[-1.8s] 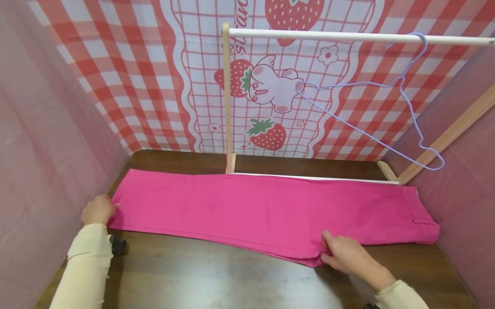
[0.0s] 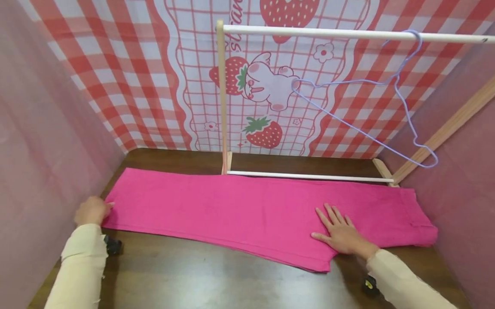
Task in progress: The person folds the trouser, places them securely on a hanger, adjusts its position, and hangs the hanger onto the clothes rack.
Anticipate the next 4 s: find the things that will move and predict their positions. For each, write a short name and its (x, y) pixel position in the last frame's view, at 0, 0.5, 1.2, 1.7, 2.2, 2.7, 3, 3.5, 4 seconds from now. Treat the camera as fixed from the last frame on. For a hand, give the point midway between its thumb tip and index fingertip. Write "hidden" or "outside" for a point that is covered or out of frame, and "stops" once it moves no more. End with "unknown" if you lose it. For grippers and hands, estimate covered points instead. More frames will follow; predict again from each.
right hand: (319, 220) (382, 218) (284, 207) (358, 198) (357, 199) (227, 227) (191, 233) (226, 217) (322, 205)

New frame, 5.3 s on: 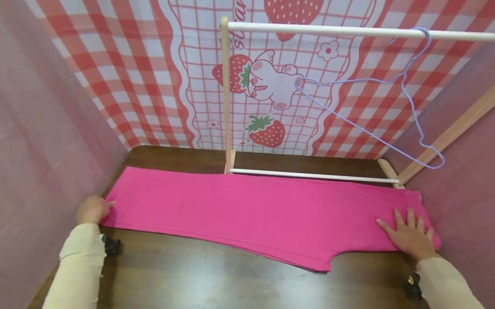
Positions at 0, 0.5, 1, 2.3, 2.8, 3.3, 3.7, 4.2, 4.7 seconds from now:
pink trousers: (274, 215) (274, 214) hidden (275, 215) (279, 216) (283, 217) (286, 217) (289, 218) (295, 219)
right hand: (391, 213) (365, 212) (352, 213) (338, 211) stops

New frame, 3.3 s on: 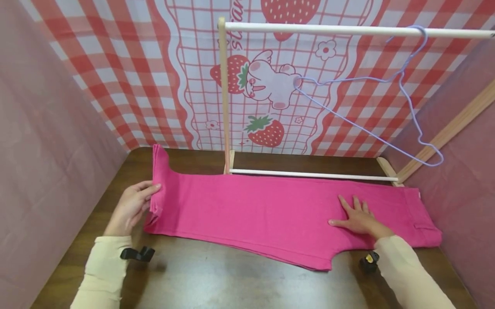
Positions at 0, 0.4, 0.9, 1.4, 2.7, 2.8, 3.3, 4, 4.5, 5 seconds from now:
pink trousers: (282, 216) (285, 217) (289, 218) (294, 218) (305, 219) stops
left hand: (167, 184) (179, 186) (191, 189) (210, 190) (267, 190) (273, 192) (268, 185) (267, 190) (268, 191) (270, 192)

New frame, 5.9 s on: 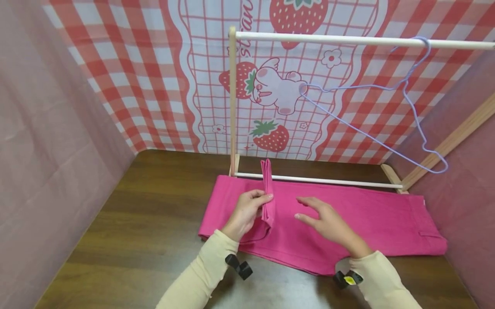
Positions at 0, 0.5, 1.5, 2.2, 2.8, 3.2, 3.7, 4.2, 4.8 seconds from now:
pink trousers: (309, 232) (324, 213) (325, 219) (329, 220) (332, 219) (305, 224) (309, 223) stops
left hand: (276, 195) (276, 194) (276, 193) (280, 208) (266, 217) (242, 217) (224, 219) stops
right hand: (299, 206) (279, 214) (280, 214) (285, 198) (292, 193) (305, 191) (314, 195) (319, 195) (320, 198)

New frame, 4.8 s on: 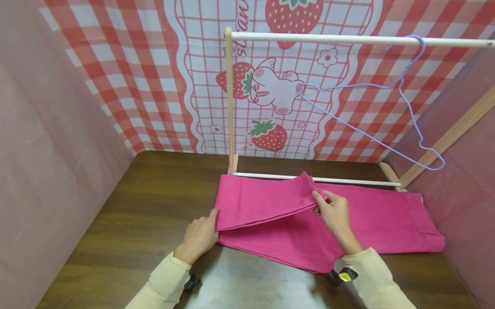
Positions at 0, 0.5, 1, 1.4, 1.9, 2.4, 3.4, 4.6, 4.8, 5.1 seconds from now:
pink trousers: (309, 221) (309, 221) (302, 223) (286, 223) (265, 226) (259, 228) (277, 226) (296, 222) (298, 225) (298, 226)
left hand: (221, 219) (220, 216) (210, 203) (194, 199) (166, 200) (159, 206) (187, 215) (217, 229) (219, 232) (219, 232)
right hand: (317, 197) (316, 196) (308, 190) (291, 186) (268, 187) (260, 191) (319, 188) (394, 214) (395, 227) (397, 231)

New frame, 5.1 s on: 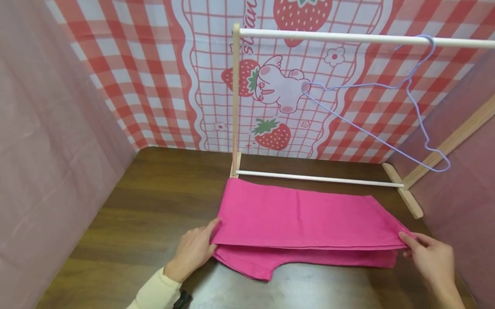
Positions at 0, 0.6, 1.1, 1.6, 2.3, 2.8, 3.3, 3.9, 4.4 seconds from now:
pink trousers: (302, 226) (300, 225) (301, 225) (300, 227) (300, 227) (300, 228) (294, 223) (275, 224) (274, 225)
left hand: (222, 230) (222, 228) (224, 229) (225, 233) (226, 232) (226, 233) (230, 219) (204, 231) (201, 232)
right hand: (401, 233) (398, 238) (404, 243) (396, 257) (391, 255) (384, 248) (374, 242) (357, 237) (357, 234)

